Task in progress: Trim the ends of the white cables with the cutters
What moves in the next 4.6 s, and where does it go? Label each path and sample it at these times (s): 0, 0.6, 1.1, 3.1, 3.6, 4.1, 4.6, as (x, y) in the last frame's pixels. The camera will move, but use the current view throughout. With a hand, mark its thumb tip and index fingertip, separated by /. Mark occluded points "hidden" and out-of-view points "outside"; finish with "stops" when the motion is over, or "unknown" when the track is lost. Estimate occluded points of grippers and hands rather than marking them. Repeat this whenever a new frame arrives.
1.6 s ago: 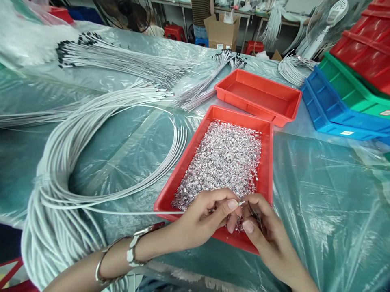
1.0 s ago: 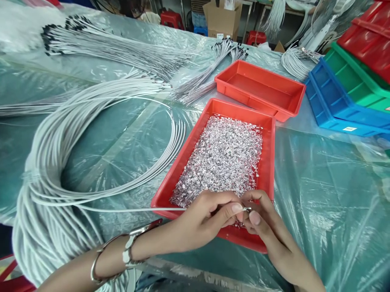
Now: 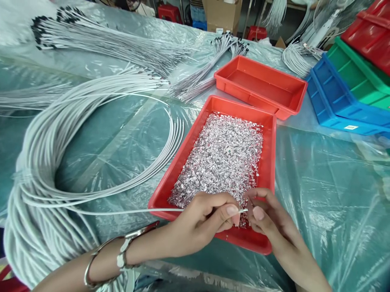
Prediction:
small dark cutters: (255, 210) (277, 220) (276, 219) hidden (275, 215) (277, 214) (261, 220)
left hand: (238, 205)/(234, 228) (244, 215)/(239, 234) (245, 215)/(241, 237) (247, 223)/(243, 228) (245, 215)/(238, 231) (244, 213)/(234, 227) (241, 211)/(233, 226)
right hand: (252, 205)/(244, 197) (245, 218)/(249, 225) (245, 219)/(251, 228) unknown

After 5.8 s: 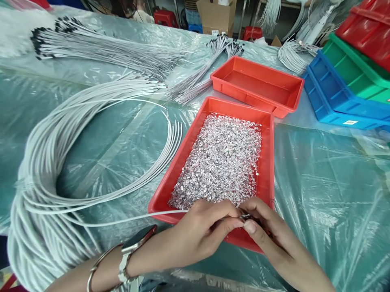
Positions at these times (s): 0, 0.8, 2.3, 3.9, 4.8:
small dark cutters: (253, 220) (274, 221) (277, 214) (286, 195) (286, 190)
left hand: (238, 220)/(232, 233) (240, 218)/(231, 233) (243, 221)/(237, 223) (250, 238)/(248, 247) unknown
right hand: (242, 220)/(239, 226) (242, 221)/(242, 225) (246, 211)/(246, 221) (257, 185)/(264, 196) unknown

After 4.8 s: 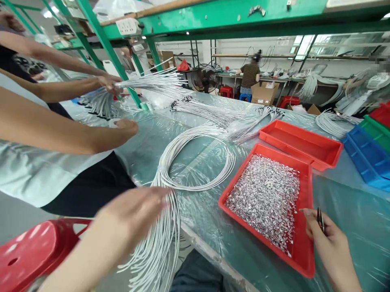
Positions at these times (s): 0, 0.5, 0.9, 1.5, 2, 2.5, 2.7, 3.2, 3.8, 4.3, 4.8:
small dark cutters: (321, 220) (321, 218) (317, 219) (314, 221) (305, 218) (291, 220) (292, 221) (293, 226) (294, 228) (293, 223) (288, 222)
white cable: hidden hidden (189, 189) (195, 188) (216, 189) (219, 187) stops

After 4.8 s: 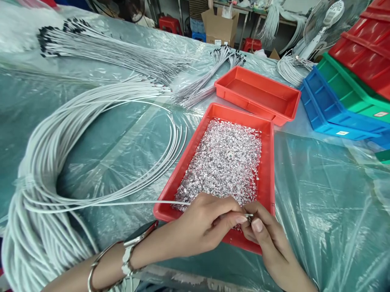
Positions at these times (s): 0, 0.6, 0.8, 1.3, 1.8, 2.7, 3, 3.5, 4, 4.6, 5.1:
small dark cutters: (251, 219) (253, 220) (251, 221) (251, 220) (275, 223) (277, 225) (275, 221) (272, 217) stops
white cable: (134, 203) (136, 203) (138, 205) (140, 202) (140, 203) (141, 203) (141, 203) (142, 202) (145, 204) (147, 204) (148, 204)
left hand: (243, 215)/(241, 227) (243, 223)/(240, 225) (242, 225)/(242, 227) (240, 222)/(238, 226) (242, 217)/(237, 228) (243, 223)/(235, 236) (243, 222)/(232, 235) (243, 212)/(237, 230) (245, 220)/(236, 224) (243, 219)/(237, 230) (243, 220)/(237, 233)
right hand: (250, 216)/(239, 229) (252, 218)/(237, 219) (250, 220)/(238, 215) (247, 214)/(236, 213) (249, 219)/(244, 223) (244, 226)/(252, 232) (243, 226)/(255, 233) (244, 218)/(249, 226) (246, 218)/(253, 229) (246, 220)/(253, 231) (245, 222)/(252, 230)

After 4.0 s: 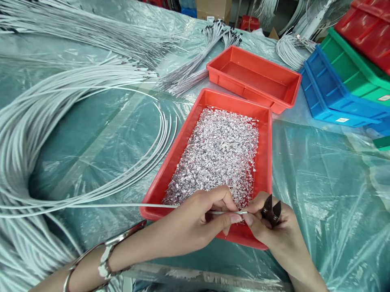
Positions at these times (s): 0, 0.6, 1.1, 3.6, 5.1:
small dark cutters: (271, 212) (271, 212) (269, 212) (272, 195) (259, 208)
left hand: (240, 216)/(231, 221) (239, 216)/(232, 228) (238, 217)/(232, 231) unknown
right hand: (242, 214)/(249, 225) (242, 216)/(250, 227) (241, 218)/(248, 227) (251, 189)/(255, 195) (260, 195)/(242, 198)

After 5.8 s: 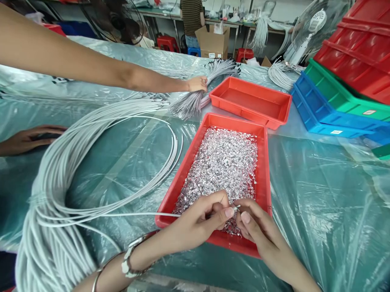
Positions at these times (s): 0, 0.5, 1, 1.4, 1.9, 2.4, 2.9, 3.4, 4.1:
small dark cutters: (241, 213) (240, 215) (241, 213) (251, 211) (262, 220) (264, 222) (264, 221) (264, 222) (264, 230)
left hand: (235, 210)/(221, 221) (236, 216)/(221, 225) (233, 215)/(222, 225) (230, 212)/(219, 222) (237, 220)/(225, 230) (236, 224)/(224, 231) (238, 222)/(231, 231) (236, 219)/(230, 233) (238, 233)/(225, 244)
right hand: (241, 211)/(229, 210) (240, 211)/(230, 213) (239, 212)/(233, 211) (244, 212)/(238, 204) (238, 218)/(236, 223) (239, 222)/(238, 229) (239, 221)/(239, 231) (239, 221)/(240, 231) (241, 231)/(234, 241)

